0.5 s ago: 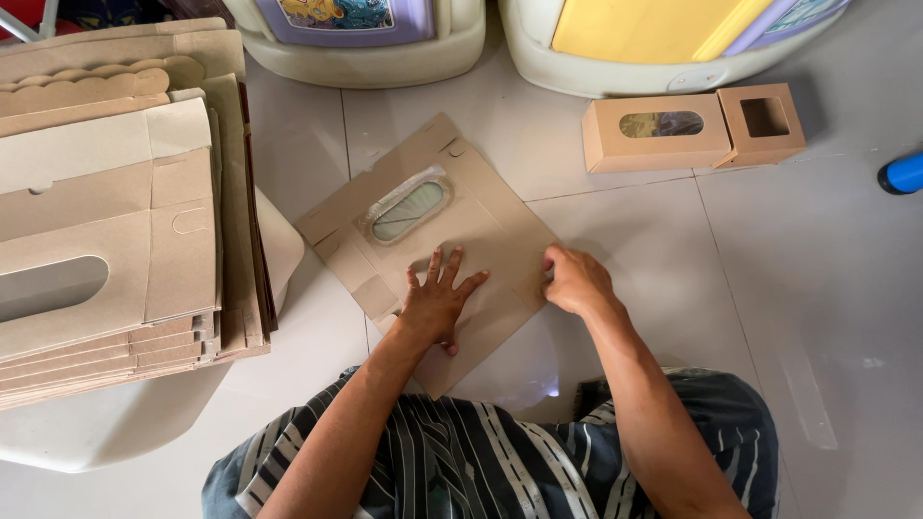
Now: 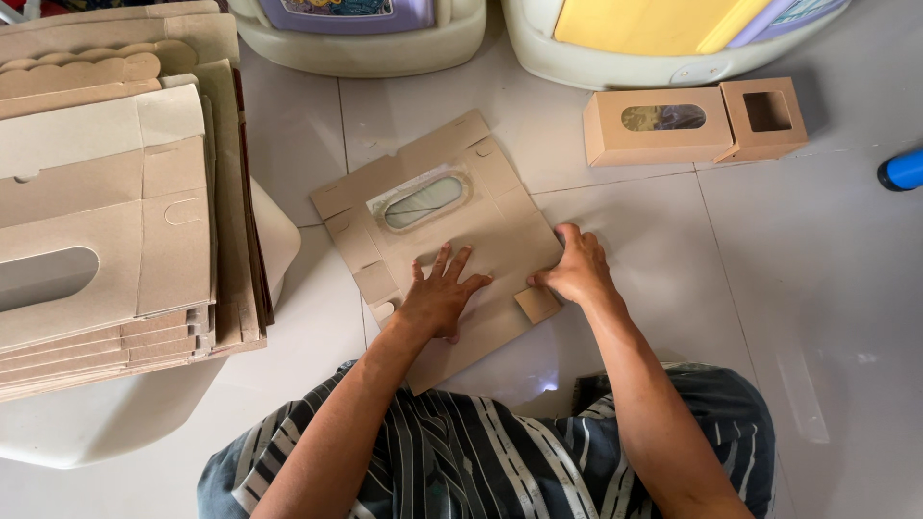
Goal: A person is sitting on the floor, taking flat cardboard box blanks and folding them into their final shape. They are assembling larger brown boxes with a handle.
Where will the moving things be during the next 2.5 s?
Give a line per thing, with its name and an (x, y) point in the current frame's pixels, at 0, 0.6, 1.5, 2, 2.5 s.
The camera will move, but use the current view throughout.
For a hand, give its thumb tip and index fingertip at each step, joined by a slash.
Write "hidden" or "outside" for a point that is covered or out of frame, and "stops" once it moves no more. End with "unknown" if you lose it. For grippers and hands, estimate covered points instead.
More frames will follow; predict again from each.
flat brown cardboard box blank with oval window: (437, 251) (437, 252) (451, 266) stops
left hand: (448, 347)/(485, 284) (472, 341)/(480, 275) (493, 334)/(490, 288) (491, 339)/(486, 281) (482, 345)/(494, 279)
right hand: (530, 284)/(559, 231) (506, 288)/(515, 254) (533, 260)/(557, 241) (514, 244)/(514, 251) (542, 245)/(551, 235)

